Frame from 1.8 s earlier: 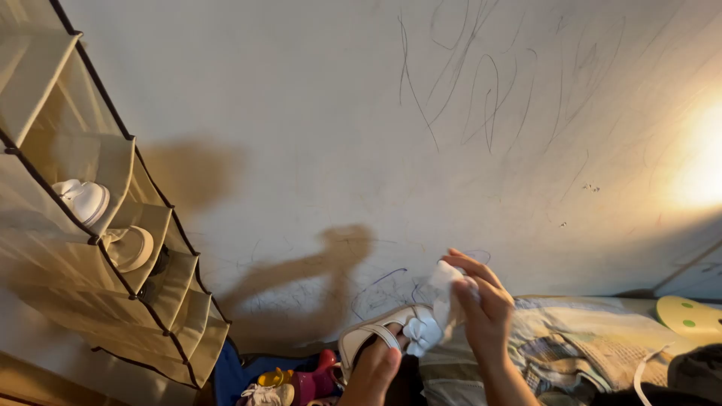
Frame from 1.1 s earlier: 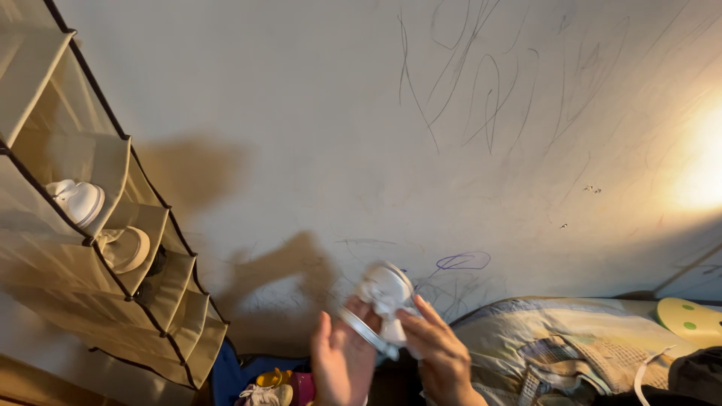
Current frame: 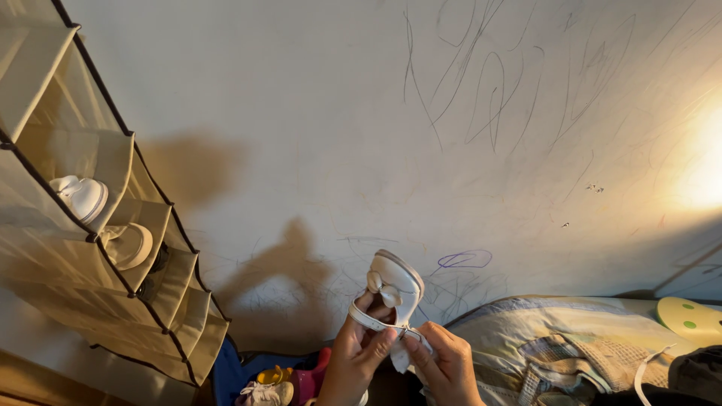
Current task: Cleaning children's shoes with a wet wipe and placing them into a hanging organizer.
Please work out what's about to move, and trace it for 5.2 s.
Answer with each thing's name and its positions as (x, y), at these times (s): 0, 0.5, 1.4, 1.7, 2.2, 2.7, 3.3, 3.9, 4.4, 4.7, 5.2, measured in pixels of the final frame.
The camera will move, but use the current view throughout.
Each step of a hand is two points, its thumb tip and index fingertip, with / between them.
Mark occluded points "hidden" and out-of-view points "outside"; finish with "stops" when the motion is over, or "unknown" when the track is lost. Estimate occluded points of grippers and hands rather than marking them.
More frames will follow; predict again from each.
white child's shoe with bow: (386, 310) (379, 310) (362, 310) (368, 312) (373, 319) (378, 320) (377, 311) (371, 303) (388, 307) (404, 315) (411, 347)
white wet wipe: (404, 353) (438, 342) (387, 320) (394, 305) (415, 337) (397, 318) (358, 362) (425, 343) (418, 367) (418, 376) (430, 369)
left hand: (393, 333)/(381, 286) (399, 340)/(393, 320) (354, 317)/(369, 301) (354, 324)/(385, 300) (337, 312)/(360, 297) (365, 322)/(382, 312) (356, 313)/(378, 307) (385, 334)/(377, 308) (400, 353)/(390, 334) (409, 361)/(390, 352) (411, 365)/(400, 357)
right hand: (409, 341)/(407, 336) (440, 336)/(445, 332) (396, 355)/(387, 331) (406, 343)/(401, 322) (445, 350)/(437, 323) (393, 356)/(392, 331) (384, 384)/(376, 366) (436, 355)/(432, 332) (420, 368)/(417, 350) (434, 353)/(429, 348) (426, 317)/(424, 320)

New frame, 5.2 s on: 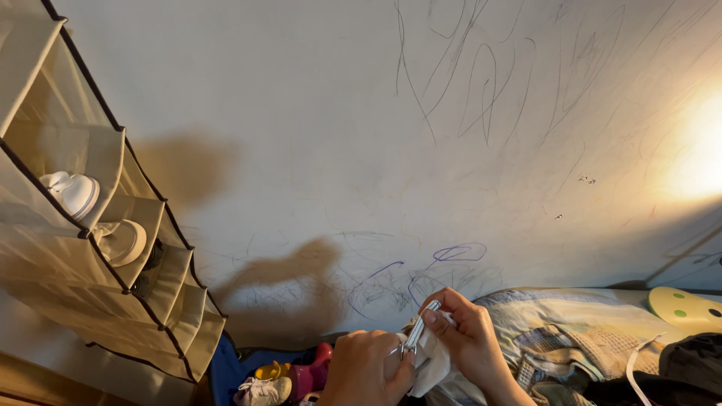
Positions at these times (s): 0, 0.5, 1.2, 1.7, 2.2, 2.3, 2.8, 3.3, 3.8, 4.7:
white child's shoe with bow: (411, 342) (413, 347) (414, 345) (405, 313) (415, 306) (415, 310) (413, 337) (417, 337) stops
white wet wipe: (431, 363) (435, 368) (436, 362) (431, 374) (421, 388) (421, 388) (429, 370) (429, 377) stops
left hand: (412, 360)/(400, 352) (413, 356)/(397, 363) (415, 360)/(400, 365) (404, 340)/(394, 346) (402, 349)/(403, 332) (403, 351)/(399, 338) (410, 360)/(399, 357) (417, 358)/(406, 356) (409, 347)/(406, 346) (417, 357)/(407, 353)
right hand: (425, 312)/(423, 315) (426, 315)/(425, 316) (433, 311)/(431, 314) (431, 335)/(430, 334) (425, 370)/(426, 360) (420, 370)/(424, 355) (418, 322)/(422, 330) (417, 336)/(416, 332) (420, 359)/(420, 346) (425, 340)/(426, 339)

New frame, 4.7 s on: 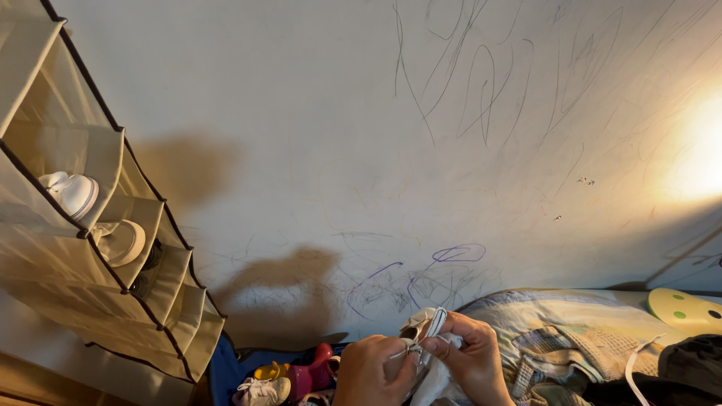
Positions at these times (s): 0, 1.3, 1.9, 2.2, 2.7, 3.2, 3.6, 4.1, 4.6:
white child's shoe with bow: (417, 334) (414, 337) (418, 324) (410, 325) (398, 318) (412, 331) (415, 338) (415, 344) (417, 345)
white wet wipe: (433, 380) (426, 380) (425, 381) (425, 382) (436, 373) (435, 362) stops
left hand: (416, 358)/(406, 354) (410, 354)/(401, 351) (408, 349)/(403, 350) (396, 330)/(385, 348) (384, 319)/(377, 342) (412, 349)/(405, 330) (420, 352)/(404, 352) (421, 352)/(413, 353) (424, 353)/(416, 349)
right hand: (424, 341)/(425, 340) (420, 356)/(422, 350) (422, 363)/(415, 359) (421, 364)/(415, 352) (411, 370)/(416, 352) (416, 338)/(423, 317) (422, 344)/(417, 319) (421, 347)/(412, 316) (423, 337)/(414, 322)

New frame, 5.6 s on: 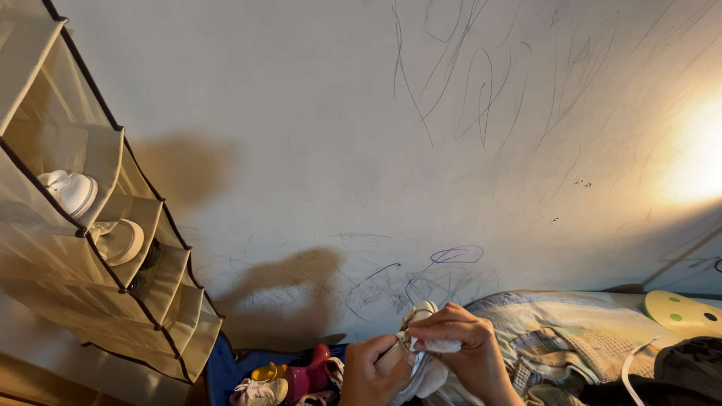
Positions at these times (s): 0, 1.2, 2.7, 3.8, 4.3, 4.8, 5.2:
white child's shoe with bow: (412, 345) (389, 312) (413, 312) (363, 322) (384, 329) stops
white wet wipe: (432, 369) (429, 383) (426, 370) (405, 334) (392, 376) (394, 374) (403, 372)
left hand: (413, 357)/(406, 353) (389, 333)/(389, 325) (389, 345)/(322, 307) (317, 308)/(374, 302) (348, 304)/(382, 298) (346, 305)/(374, 305) (357, 304)/(387, 309)
right hand: (417, 349)/(412, 330) (409, 350)/(417, 343) (446, 324)/(436, 318) (408, 350)/(412, 332) (390, 377)/(394, 354) (391, 373)/(387, 346) (403, 373)/(394, 353)

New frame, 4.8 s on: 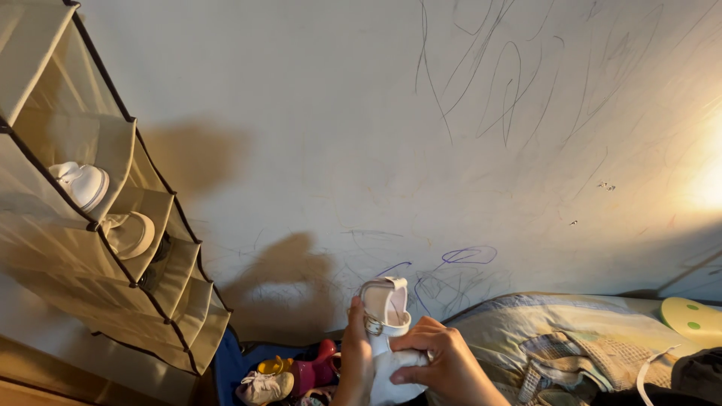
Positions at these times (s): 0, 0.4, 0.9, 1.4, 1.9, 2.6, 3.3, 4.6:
white child's shoe with bow: (386, 329) (391, 332) (396, 335) (392, 336) (385, 339) (392, 351) (382, 342) (362, 332)
white wet wipe: (399, 376) (408, 374) (406, 387) (407, 386) (396, 393) (412, 403) (448, 332) (372, 379)
left hand: (353, 303)/(381, 304) (364, 303)/(395, 309) (371, 302)/(396, 328) (364, 302)/(397, 314) (353, 305)/(389, 309) (365, 309)/(394, 318) (340, 306)/(384, 305) (313, 313)/(359, 301)
right hand: (397, 375)/(393, 347) (408, 375)/(400, 354) (409, 380)/(406, 364) (405, 376)/(404, 361) (404, 388)/(394, 366) outside/(405, 385) (461, 364)/(457, 339) (409, 372)/(386, 378)

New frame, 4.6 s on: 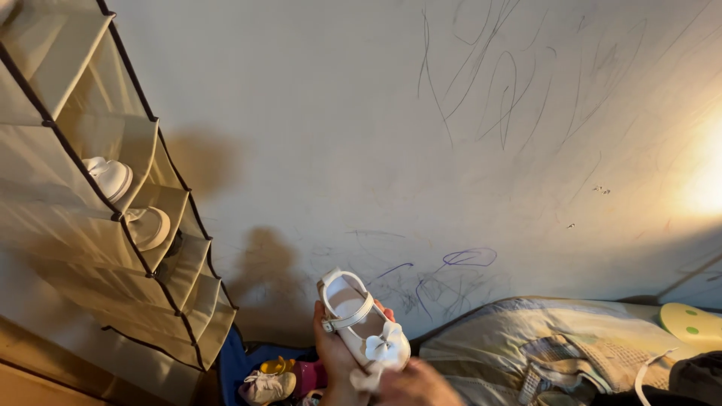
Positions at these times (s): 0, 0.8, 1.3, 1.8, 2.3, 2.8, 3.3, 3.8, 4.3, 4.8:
white child's shoe with bow: (362, 321) (373, 345) (374, 328) (291, 301) (274, 262) (165, 272) (126, 278) (144, 255) (130, 207) (124, 159)
white wet wipe: (372, 376) (383, 314) (388, 301) (358, 318) (332, 279) (255, 272) (195, 209) (205, 188) (155, 175) (147, 138)
white child's shoe with bow: (108, 179) (108, 179) (108, 179) (108, 179) (108, 179) (108, 179) (87, 169) (68, 159) (50, 127) (85, 84)
left hand: (316, 304)/(360, 292) (359, 320)/(366, 302) (326, 308)/(364, 295) (240, 310)/(285, 272) (246, 285)/(258, 259) (209, 280)/(131, 281) (188, 296)/(70, 283) (208, 283)/(91, 251) (200, 229)/(91, 202) (192, 175)/(118, 159)
right hand: (408, 369)/(386, 374) (397, 339)/(379, 321) (414, 308)/(402, 298) (360, 323)/(350, 290) (322, 280)/(314, 260) (267, 265)/(235, 251) (158, 219)/(117, 197) (170, 196)/(108, 161) (166, 184)/(107, 158) (159, 147)/(102, 123)

